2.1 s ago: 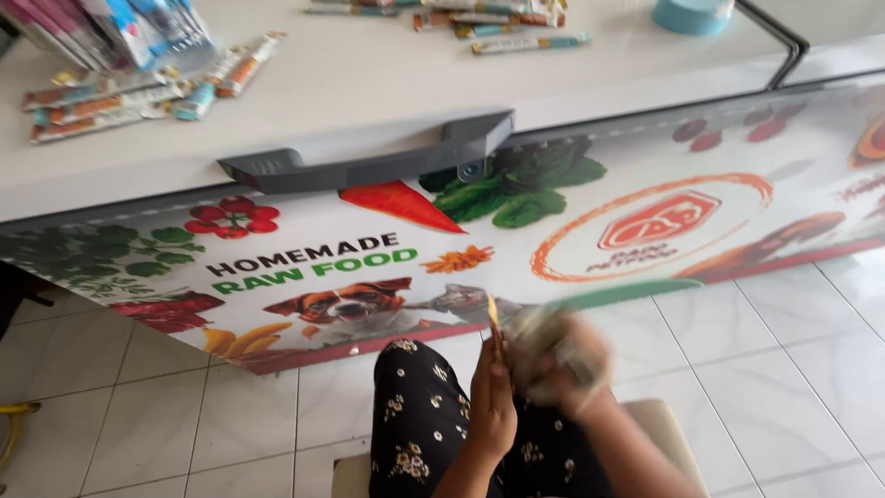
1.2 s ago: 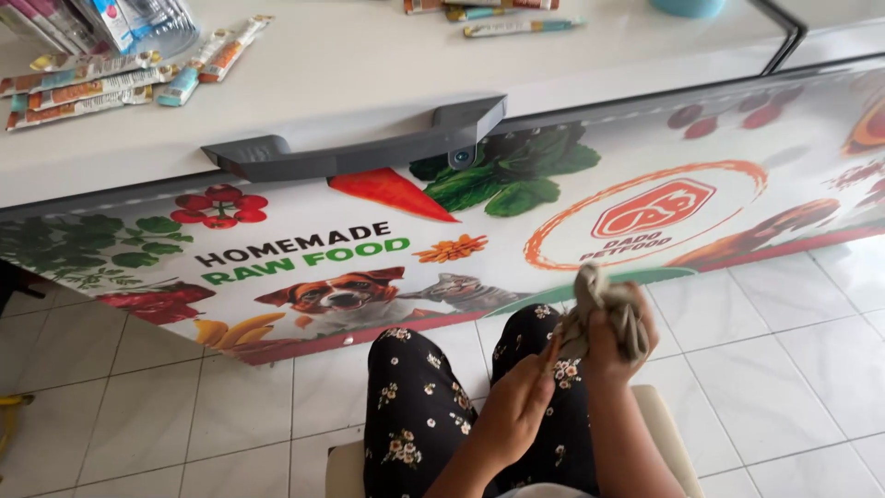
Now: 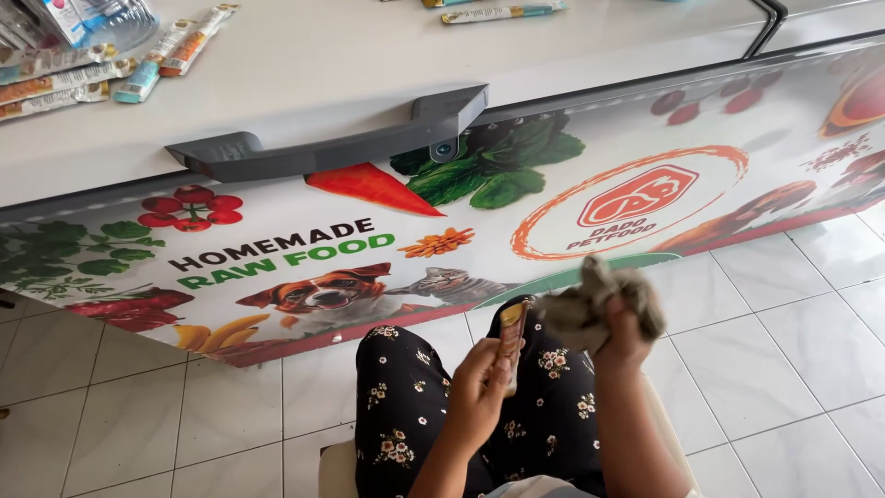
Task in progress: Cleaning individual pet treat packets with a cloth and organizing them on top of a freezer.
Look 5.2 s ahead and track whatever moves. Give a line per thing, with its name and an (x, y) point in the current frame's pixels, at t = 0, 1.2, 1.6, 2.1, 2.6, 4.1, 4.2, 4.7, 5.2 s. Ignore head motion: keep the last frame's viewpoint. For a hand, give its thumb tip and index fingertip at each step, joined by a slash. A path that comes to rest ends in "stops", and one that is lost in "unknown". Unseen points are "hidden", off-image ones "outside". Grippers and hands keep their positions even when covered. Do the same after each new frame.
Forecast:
grey-beige cloth: (600, 307) (576, 331) (510, 409) (495, 366) (474, 416) (495, 324) (491, 325) (457, 333) (467, 331)
orange and white treat packet: (510, 343) (530, 347) (453, 336) (478, 329) (397, 348) hidden (118, 58) (116, 61) (63, 86)
light blue and white treat packet: hidden hidden hidden hidden hidden outside outside outside (327, 5)
left hand: (506, 359)/(517, 347) (515, 365)/(525, 335) (442, 330)/(473, 308) (469, 349)/(491, 324) (398, 350)/(396, 320) (90, 54)/(86, 28) (103, 62)/(102, 41) (105, 57)/(104, 52) (290, 44)/(318, 8)
right hand: (607, 304)/(603, 285) (562, 330)/(561, 313) (509, 420)/(506, 401) (489, 370)/(491, 354) (472, 406)/(464, 385) (497, 301)/(490, 298) (493, 302)/(486, 299) (453, 309)/(450, 307) (461, 309)/(458, 309)

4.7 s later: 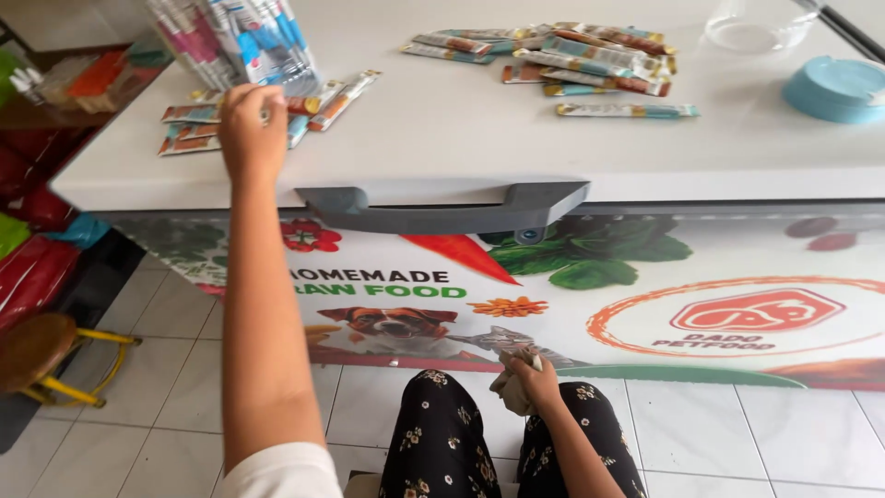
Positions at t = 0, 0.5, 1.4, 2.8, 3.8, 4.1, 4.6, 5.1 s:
grey-beige cloth: (514, 385) (525, 386) (520, 390) (515, 390) (547, 438) (498, 451) (553, 426) (605, 385)
orange and white treat packet: (283, 105) (248, 125) stops
light blue and white treat packet: (447, 54) (460, 66) (484, 87) (504, 204) (498, 425) (450, 376) (526, 380) (529, 375)
left hand: (278, 100)/(278, 95) (419, 94)/(451, 65) (465, 89)/(500, 72) (474, 194)/(478, 192) (494, 454)/(500, 403) (439, 387)/(454, 364) (512, 399)/(520, 379) (527, 390)/(533, 385)
right hand: (515, 360)/(514, 356) (524, 362)/(521, 360) (517, 369)/(517, 365) (507, 374)/(513, 359) (525, 439)/(533, 412) (504, 466)/(495, 445) (549, 429)/(556, 392) (602, 400)/(604, 373)

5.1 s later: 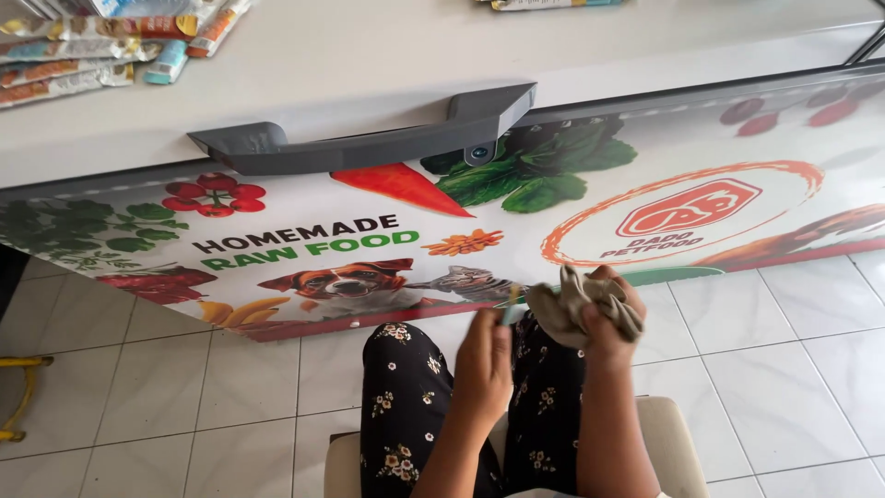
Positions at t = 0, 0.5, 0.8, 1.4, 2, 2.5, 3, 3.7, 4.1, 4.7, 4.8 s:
grey-beige cloth: (584, 307) (511, 326) (509, 337) (585, 285) (535, 320) (541, 328) (549, 317) (584, 307) (495, 351) (500, 388) (518, 369)
light blue and white treat packet: (509, 310) (480, 295) (409, 305) (532, 311) (510, 289) (501, 307) (514, 297) (524, 315) (439, 298) (414, 325) (431, 322)
left hand: (509, 326)/(513, 320) (476, 323)/(479, 306) (407, 313)/(415, 295) (520, 324)/(526, 322) (492, 310)/(501, 302) (492, 310)/(496, 291) (522, 332)/(520, 297) (522, 331)/(526, 297) (443, 317)/(456, 280) (393, 307)/(411, 271) (421, 307)/(443, 286)
right hand: (583, 322)/(581, 296) (514, 333)/(517, 315) (502, 364)/(491, 346) (569, 288)/(574, 278) (536, 318)/(531, 303) (544, 324)/(532, 306) (540, 324)/(540, 303) (591, 302)/(587, 285) (496, 356)/(486, 333) (506, 385)/(487, 364) (519, 372)/(507, 361)

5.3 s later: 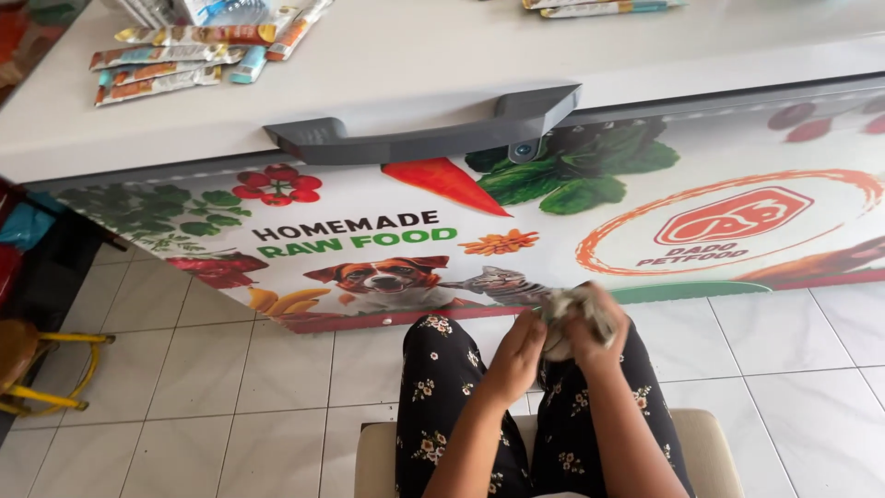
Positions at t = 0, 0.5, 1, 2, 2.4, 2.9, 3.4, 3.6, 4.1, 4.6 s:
grey-beige cloth: (575, 320) (591, 312) (531, 349) (538, 348) (542, 339) (547, 330) (541, 332) (540, 334) (536, 334) (531, 336)
light blue and white treat packet: (542, 318) (537, 318) (498, 319) (491, 300) (318, 155) (172, 96) (241, 83) (252, 75) (282, 53) (315, 29)
left hand: (534, 321)/(549, 309) (544, 334)/(550, 308) (482, 314)/(478, 294) (496, 315)/(498, 299) (307, 166)/(306, 139) (253, 53)/(248, 37) (253, 80)/(248, 76) (257, 86)/(259, 66) (298, 32)/(303, 18) (288, 16)/(303, 3)
right hand: (577, 314)/(577, 302) (587, 322)/(582, 296) (538, 362)/(533, 346) (536, 362)/(526, 346) (535, 327)/(532, 324) (540, 312)/(540, 312) (532, 316)/(530, 312) (532, 315)/(531, 312) (527, 317)/(526, 313) (520, 318)/(520, 312)

